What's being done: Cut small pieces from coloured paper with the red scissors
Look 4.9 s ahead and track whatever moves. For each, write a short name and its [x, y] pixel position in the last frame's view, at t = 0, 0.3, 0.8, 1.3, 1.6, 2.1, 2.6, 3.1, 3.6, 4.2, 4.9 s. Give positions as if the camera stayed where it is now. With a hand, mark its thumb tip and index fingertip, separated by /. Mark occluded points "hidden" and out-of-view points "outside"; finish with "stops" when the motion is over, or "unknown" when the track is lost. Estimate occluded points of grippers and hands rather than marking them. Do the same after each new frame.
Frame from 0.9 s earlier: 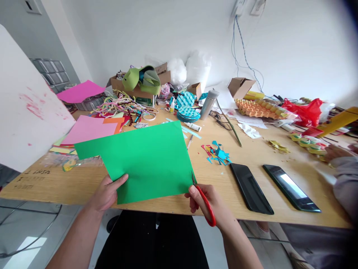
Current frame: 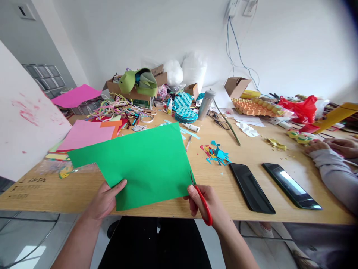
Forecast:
red-handled scissors: [202, 199] [202, 199] [202, 199] [201, 199] [201, 199] [200, 199] [204, 194] [201, 189] stops
right hand: [187, 184]/[191, 207] [188, 184]/[190, 207] [187, 184]/[188, 203] [187, 184]/[188, 203] [186, 184]/[189, 203] [185, 184]/[189, 204] [189, 179]/[192, 201] [186, 175]/[193, 197] [186, 173]/[192, 195] stops

